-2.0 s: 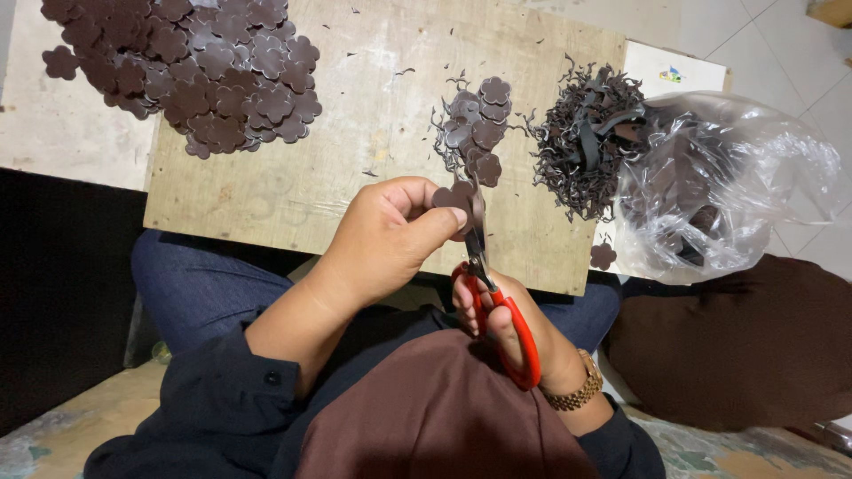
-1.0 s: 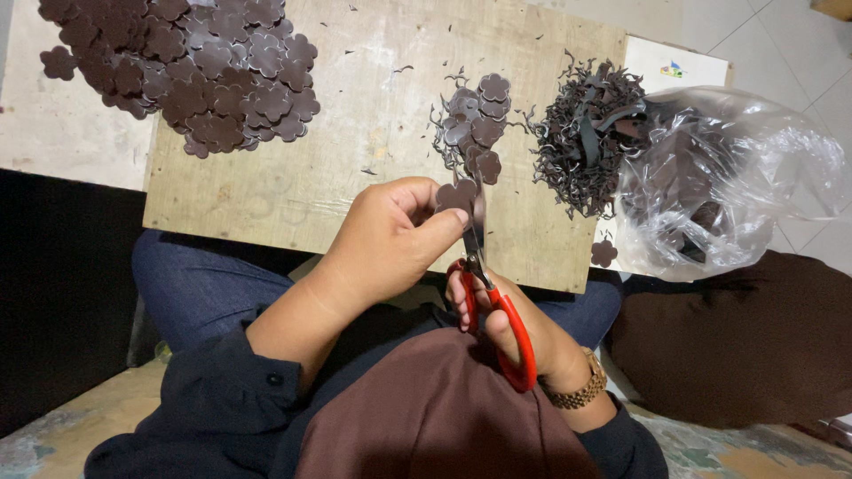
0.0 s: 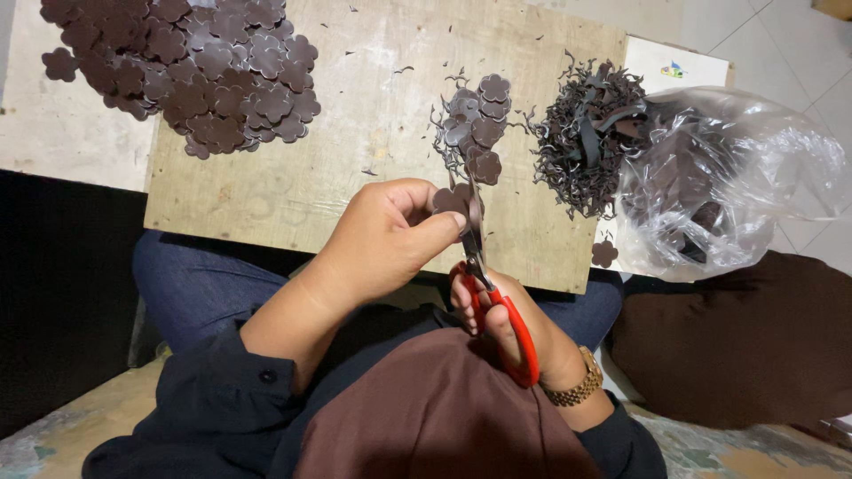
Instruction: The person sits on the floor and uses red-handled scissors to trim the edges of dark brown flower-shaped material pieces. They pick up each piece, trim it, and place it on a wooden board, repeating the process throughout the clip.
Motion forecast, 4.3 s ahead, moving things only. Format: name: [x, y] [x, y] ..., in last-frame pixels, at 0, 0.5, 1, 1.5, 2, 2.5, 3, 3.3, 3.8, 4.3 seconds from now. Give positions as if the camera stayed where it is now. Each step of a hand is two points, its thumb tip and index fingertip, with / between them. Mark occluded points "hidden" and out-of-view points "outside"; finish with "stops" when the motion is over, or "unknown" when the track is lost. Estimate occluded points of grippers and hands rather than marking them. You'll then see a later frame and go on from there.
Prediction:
dark brown flower-shaped piece: [454, 204] [464, 204] [469, 217] [474, 222] [476, 226] [478, 227] [475, 226] [472, 226] [461, 224] [452, 221]
left hand: [459, 219]/[461, 231] [461, 217]/[457, 216] [471, 228]/[469, 221] [472, 231]/[472, 230] [469, 222]/[462, 216] [473, 221]/[464, 212] [469, 222]/[461, 213] [471, 219]/[471, 210] [461, 213]/[464, 209] [455, 210]/[455, 209]
right hand: [501, 311]/[463, 307] [511, 315]/[454, 301] [515, 322]/[452, 279] [524, 315]/[455, 291] [529, 313]/[450, 305] [515, 306]/[459, 303] [508, 296]/[468, 297] [504, 294]/[470, 303] [497, 296]/[472, 309] [489, 297]/[471, 311]

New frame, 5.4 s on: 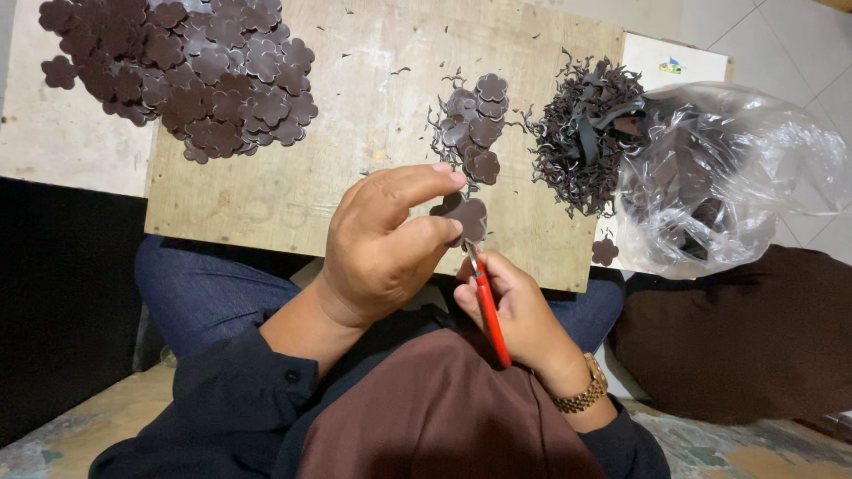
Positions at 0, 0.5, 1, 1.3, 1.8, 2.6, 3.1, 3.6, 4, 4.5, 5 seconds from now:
red-handled scissors: [478, 269] [486, 250] [482, 267] stops
dark brown flower-shaped piece: [463, 220] [461, 203] [456, 201] [457, 199] [461, 193] [460, 193] [461, 195] [461, 194] [452, 192] stops
left hand: [453, 227]/[449, 223] [464, 215]/[466, 201] [454, 209]/[456, 208] [455, 210]/[451, 207] [462, 201]/[457, 196] [463, 203]/[457, 200] [466, 207]/[458, 204] [467, 205]/[460, 202] [458, 201]/[453, 201] stops
right hand: [456, 290]/[459, 278] [465, 276]/[470, 266] [494, 298]/[448, 277] [492, 301]/[445, 279] [477, 291]/[449, 275] [486, 284]/[451, 283] [488, 284]/[454, 290] [491, 279]/[461, 294] [487, 284]/[470, 300] stops

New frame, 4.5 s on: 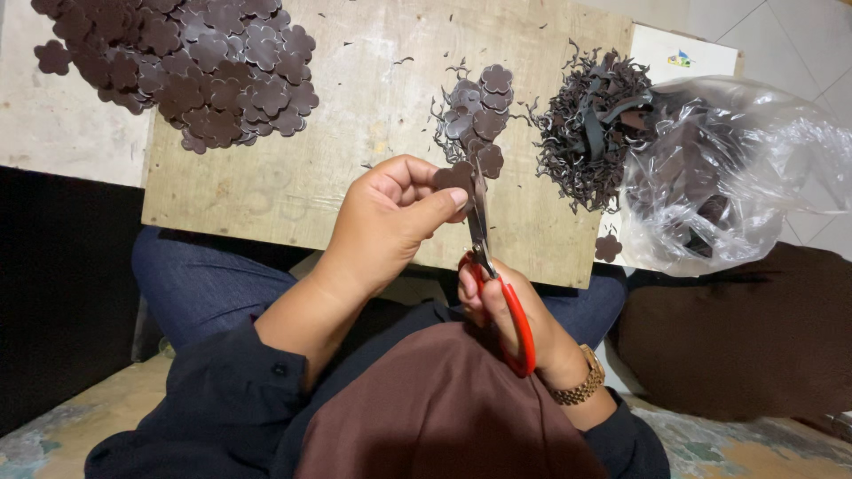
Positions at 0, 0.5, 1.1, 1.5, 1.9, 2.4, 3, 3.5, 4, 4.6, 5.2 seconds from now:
dark brown flower-shaped piece: [455, 182] [456, 186] [461, 195] [461, 196] [466, 205] [466, 204] [470, 210] [474, 210] [465, 208] [472, 216] [478, 221]
left hand: [457, 194]/[452, 185] [458, 200]/[452, 192] [461, 208]/[455, 202] [462, 207]/[456, 201] [466, 213]/[460, 209] [468, 212]/[464, 204] [471, 221]/[467, 212] [470, 218]/[465, 214] [469, 217]/[466, 211] [473, 216]/[471, 210] [475, 223]/[472, 221]
right hand: [489, 282]/[467, 297] [489, 284]/[466, 297] [496, 294]/[460, 293] [496, 291]/[468, 297] [501, 297]/[458, 296] [503, 289]/[464, 297] [511, 297]/[462, 297] [512, 300]/[452, 291] [508, 295]/[462, 294] [509, 304]/[459, 296] [524, 299]/[455, 299]

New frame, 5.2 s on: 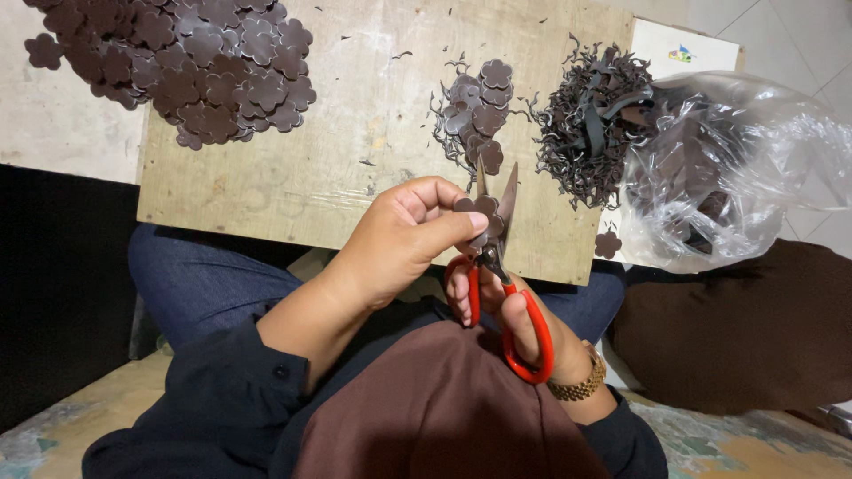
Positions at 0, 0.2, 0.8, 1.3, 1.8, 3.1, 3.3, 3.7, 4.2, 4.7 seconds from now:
red-handled scissors: [494, 265] [491, 265] [496, 260] [493, 260] [488, 262] [594, 208] [599, 190] [602, 198] [589, 190] [532, 152]
dark brown flower-shaped piece: [478, 218] [473, 220] [484, 216] [478, 215] [464, 209] [416, 177] [338, 126] hidden hidden hidden
left hand: [475, 220]/[472, 218] [472, 221]/[468, 215] [481, 214]/[476, 214] [474, 214]/[469, 210] [460, 206]/[456, 202] [416, 174]/[414, 167] [333, 129]/[330, 125] [368, 169]/[312, 111] [446, 182]/[402, 111] [495, 166]/[496, 132]
right hand: [524, 297]/[454, 297] [512, 289]/[463, 298] [510, 286]/[466, 284] [507, 287]/[473, 296] [497, 283]/[476, 300] [594, 197]/[557, 217] [602, 178]/[565, 200] [572, 179]/[556, 206] [549, 176]/[530, 200] [510, 142]/[527, 138]

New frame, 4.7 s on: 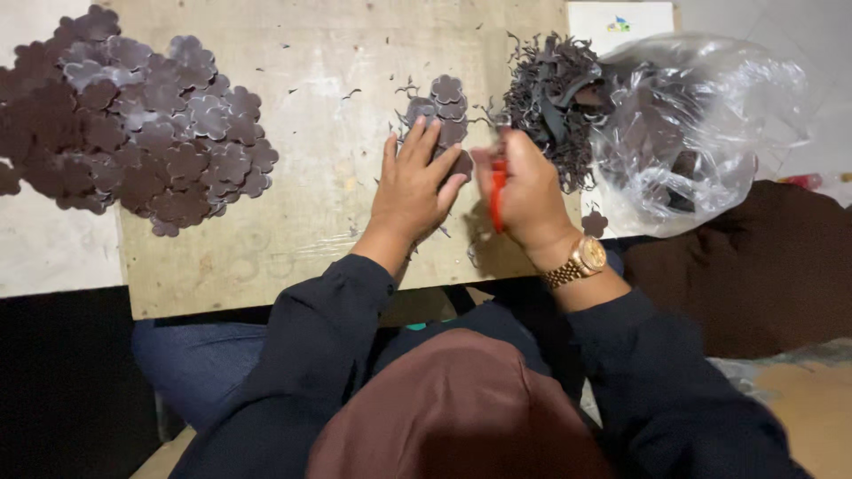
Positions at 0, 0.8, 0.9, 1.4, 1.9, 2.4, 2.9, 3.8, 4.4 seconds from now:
red-handled scissors: [499, 157] [422, 195] [465, 195] [500, 203] [489, 203] [529, 151] [556, 192] [541, 211] [581, 198]
dark brown flower-shaped piece with rough edges: hidden hidden hidden [440, 159] [430, 162] [465, 197] [403, 174] [461, 234] [490, 235]
left hand: [468, 175]/[460, 142] [463, 183]/[452, 165] [453, 171]/[445, 162] [431, 153]/[434, 145] [420, 158]/[426, 147] [446, 209]/[449, 186] [398, 187]/[394, 163] [450, 237]/[459, 219] [412, 192]/[435, 241]
right hand: [476, 153]/[492, 144] [460, 221]/[456, 184] [467, 226]/[484, 192] [486, 224]/[503, 217] [483, 219]/[500, 204] [482, 196]/[503, 189] [513, 215]/[532, 204] [512, 252]/[506, 237] [512, 244]/[532, 227]

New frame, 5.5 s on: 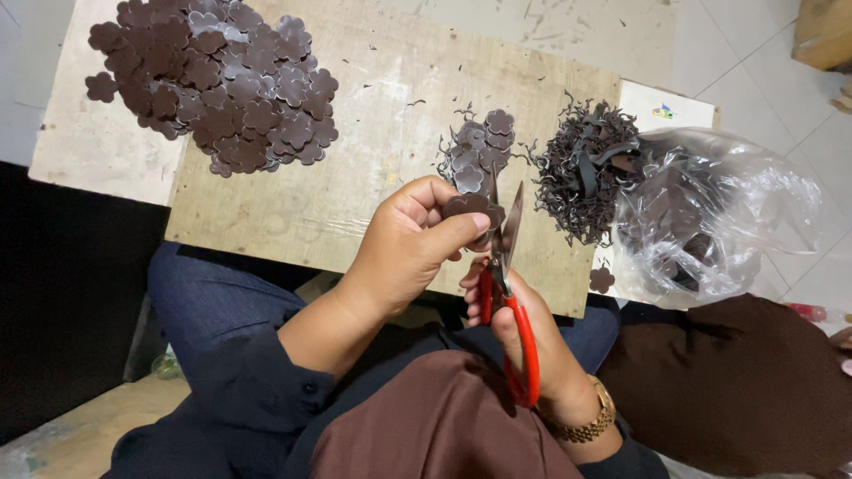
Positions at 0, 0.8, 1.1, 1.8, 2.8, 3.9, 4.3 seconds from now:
red-handled scissors: [501, 270] [502, 273] [499, 273] [501, 277] [494, 278] [491, 285] [490, 285]
right hand: [508, 315]/[469, 278] [521, 309]/[474, 307] [515, 312]/[470, 307] [514, 309]/[480, 316] [509, 310]/[474, 315] [511, 318]/[473, 321] [511, 325]/[465, 319]

